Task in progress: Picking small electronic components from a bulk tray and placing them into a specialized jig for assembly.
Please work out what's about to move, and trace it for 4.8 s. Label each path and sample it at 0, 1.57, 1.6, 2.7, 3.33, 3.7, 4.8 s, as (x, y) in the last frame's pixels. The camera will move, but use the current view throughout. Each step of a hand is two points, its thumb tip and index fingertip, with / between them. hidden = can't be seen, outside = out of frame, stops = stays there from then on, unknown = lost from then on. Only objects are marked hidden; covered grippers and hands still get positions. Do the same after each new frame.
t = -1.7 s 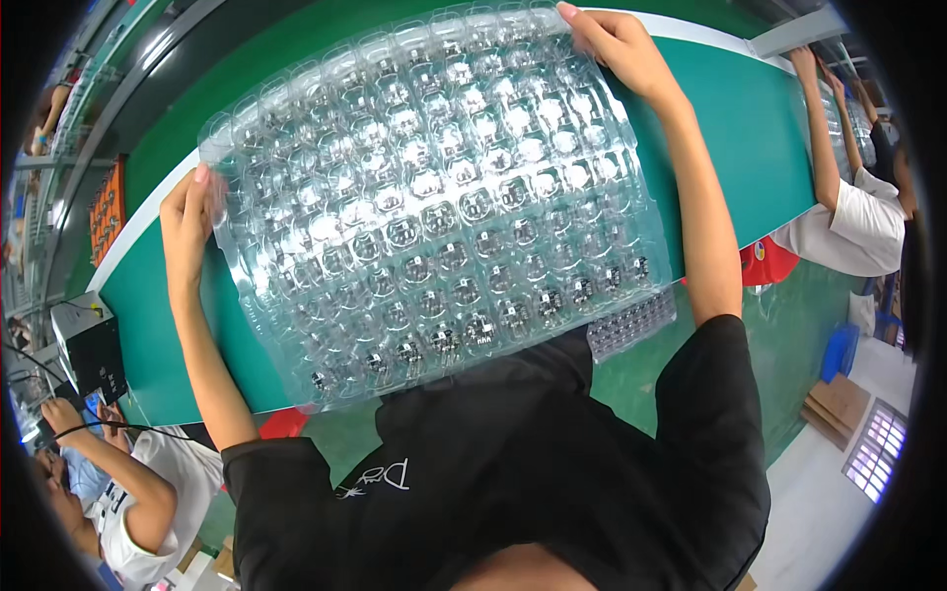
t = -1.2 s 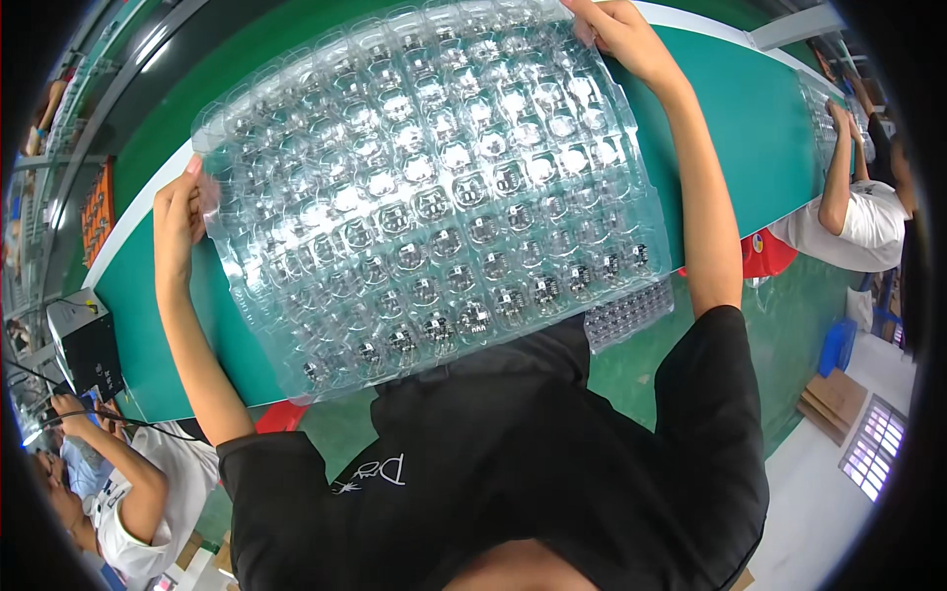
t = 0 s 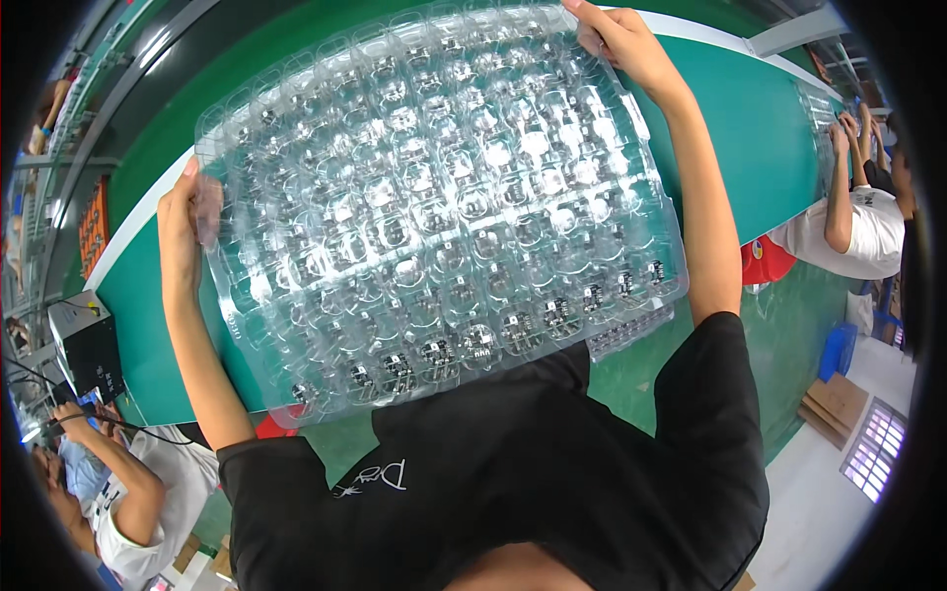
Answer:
left hand: (186, 159)/(211, 201) (212, 166)/(218, 200) (214, 166)/(219, 196) (222, 161)/(220, 123) (220, 156)/(208, 121) (217, 155)/(206, 120) (219, 159)/(189, 121)
right hand: (572, 2)/(590, 49) (569, 17)/(594, 63) (569, 17)/(594, 64) (564, 25)/(556, 17) (562, 20)/(556, 15) (563, 20)/(557, 13) (567, 15)/(552, 1)

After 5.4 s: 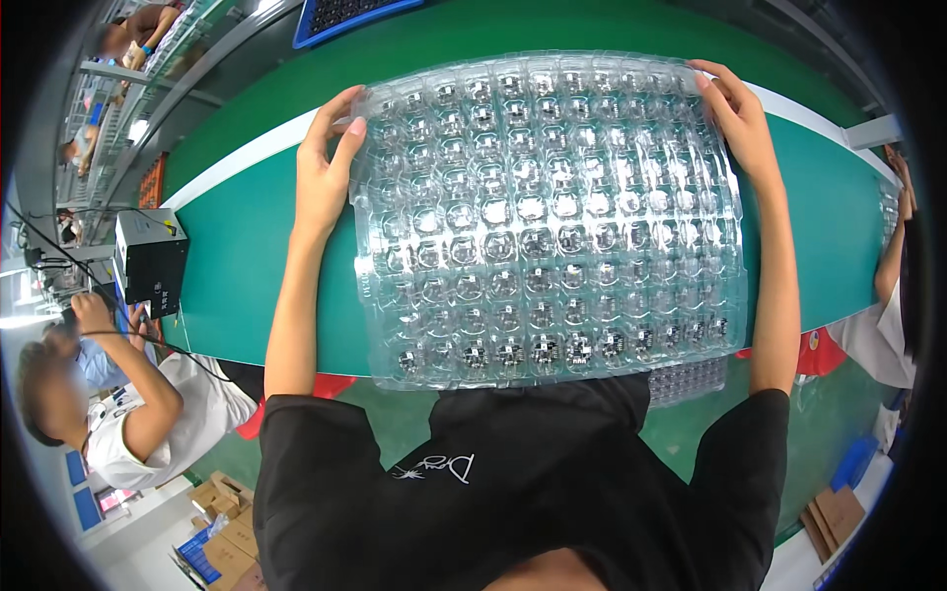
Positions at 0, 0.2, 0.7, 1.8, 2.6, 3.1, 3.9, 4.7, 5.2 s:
left hand: (364, 122)/(357, 90) (364, 119)/(357, 88) (354, 84)/(367, 90) (355, 81)/(364, 97) (342, 90)/(356, 94) (338, 86)/(352, 88) (334, 85)/(350, 85) (317, 86)/(333, 95) (326, 67)/(345, 93)
right hand: (701, 80)/(688, 64) (701, 80)/(688, 65) (701, 77)/(688, 65) (700, 79)/(688, 68) (684, 82)/(683, 72) (680, 78)/(678, 71) (684, 80)/(680, 74) (681, 81)/(677, 73) (702, 79)/(690, 68)

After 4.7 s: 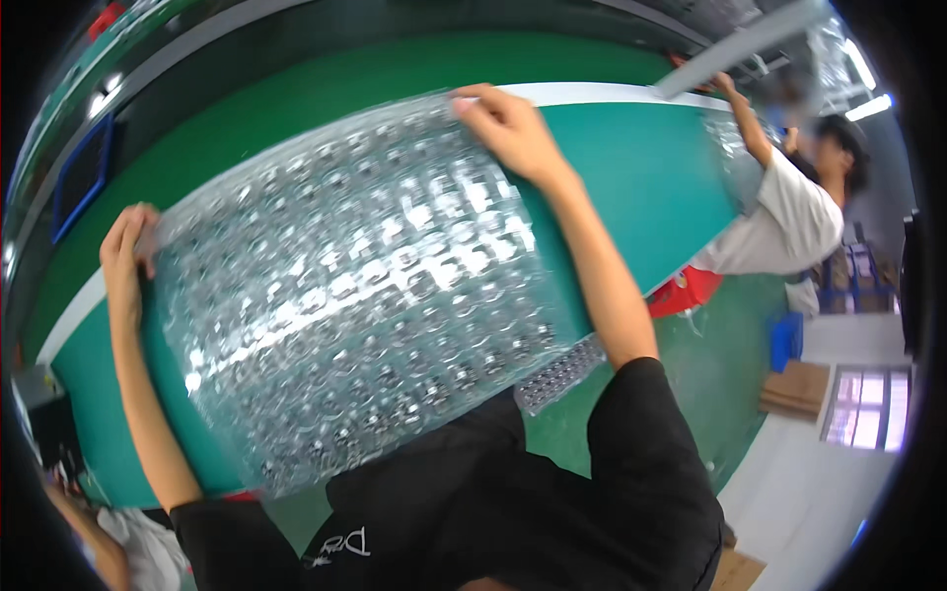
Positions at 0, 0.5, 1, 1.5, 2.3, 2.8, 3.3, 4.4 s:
left hand: (133, 212)/(148, 216) (134, 195)/(154, 217) (134, 191)/(148, 211) (131, 191)/(164, 207) (136, 189)/(167, 206) (136, 186)/(168, 208) (132, 188)/(153, 205) (125, 194)/(144, 216)
right hand: (458, 109)/(456, 101) (481, 99)/(470, 91) stops

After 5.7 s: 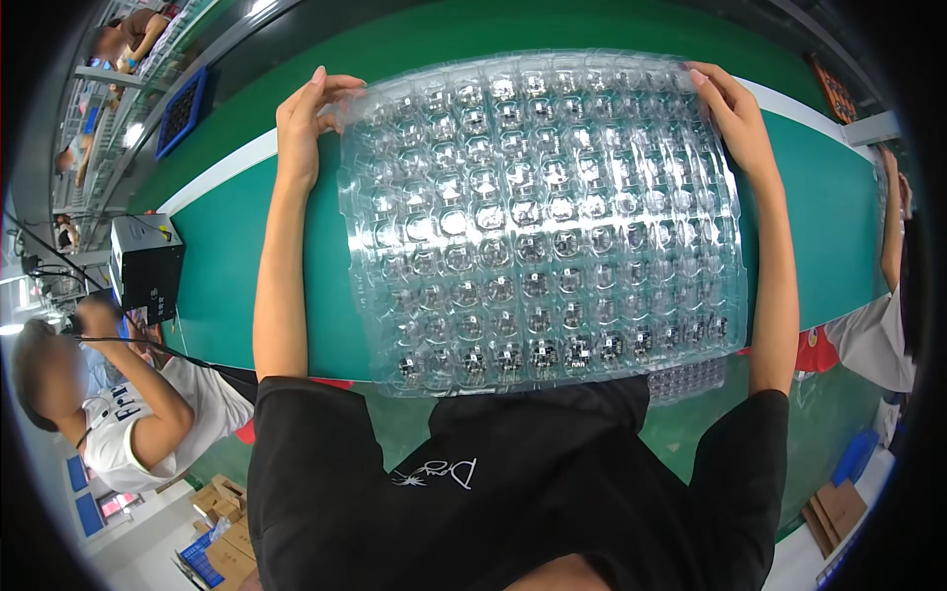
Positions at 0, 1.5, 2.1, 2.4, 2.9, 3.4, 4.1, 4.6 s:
clear plastic blister tray: (545, 223) (540, 221) (535, 222) (537, 221) (535, 221) (536, 223) (534, 221) (555, 240)
left hand: (317, 69)/(352, 82) (332, 85)/(338, 112) (321, 85)/(333, 108) (327, 83)/(337, 110) (331, 86)/(345, 104) (334, 85)/(350, 103) (340, 83)/(356, 95) (394, 119)/(393, 107)

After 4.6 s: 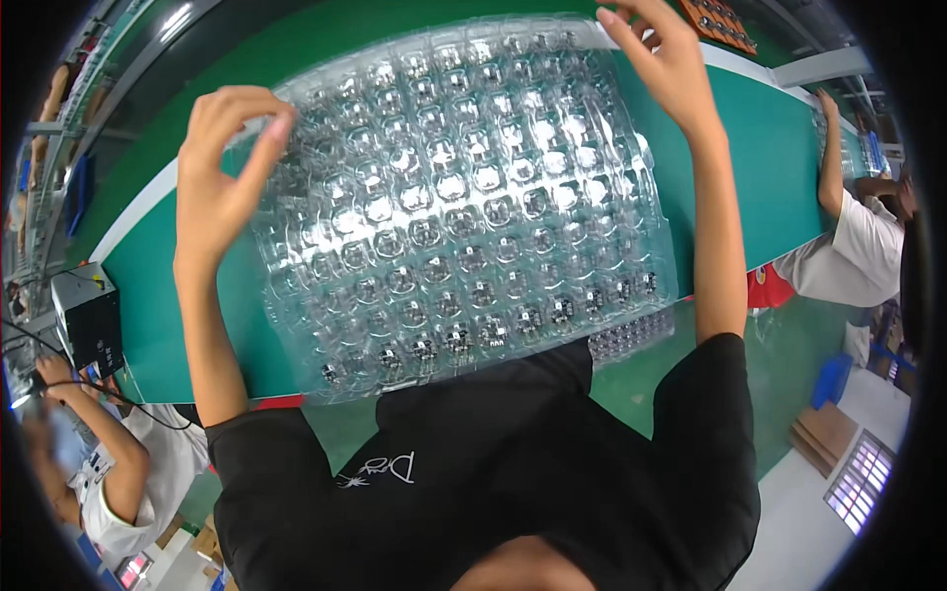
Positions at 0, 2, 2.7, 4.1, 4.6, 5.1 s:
small electronic component: hidden (452, 325) (442, 259) outside outside outside
small electronic component: hidden (526, 301) (472, 261) (626, 51) stops
left hand: (279, 124)/(278, 112) (437, 330)/(438, 312) (441, 263)/(446, 244) outside outside outside
right hand: (608, 26)/(606, 10) (546, 298)/(547, 290) (496, 286)/(501, 271) (631, 53)/(627, 54) stops

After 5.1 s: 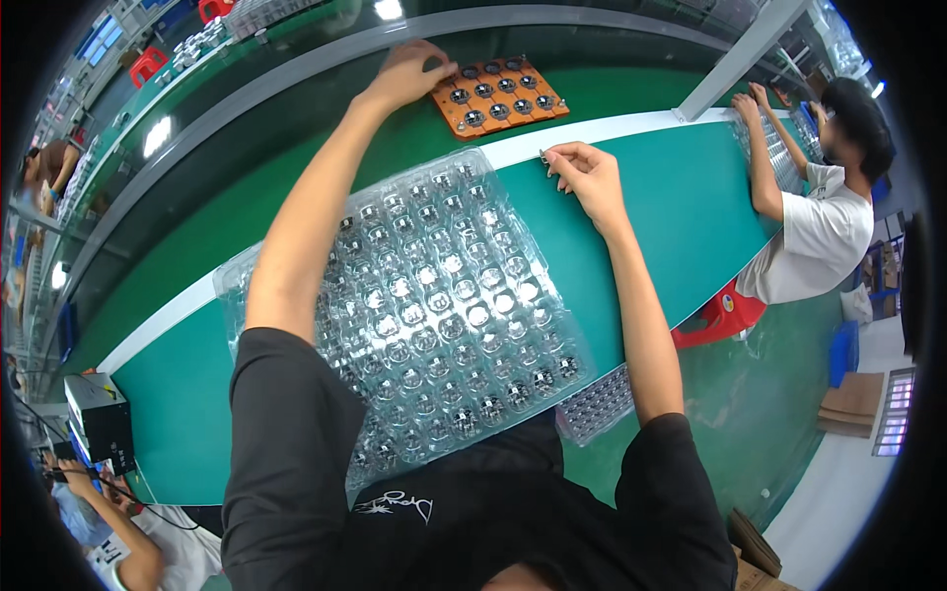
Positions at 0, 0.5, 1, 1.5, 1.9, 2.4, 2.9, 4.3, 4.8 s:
small electronic component: (543, 155) (519, 79) (460, 71) (449, 74) hidden hidden hidden hidden hidden
small electronic component: hidden hidden hidden hidden hidden hidden hidden (504, 209) (552, 167)
left hand: (450, 65)/(441, 55) (210, 194)/(219, 206) (214, 218)/(222, 226) (220, 218)/(225, 225) (223, 218)/(228, 226) (224, 217)/(228, 225) (195, 223)/(205, 216) (290, 344)/(278, 329) (353, 94)/(350, 90)
right hand: (547, 156)/(546, 156) (524, 83)/(525, 83) (463, 67)/(463, 64) (447, 69)/(447, 67) (411, 82)/(414, 77) (398, 80)/(396, 80) (375, 115)/(394, 106) (509, 205)/(509, 205) (556, 160)/(554, 163)

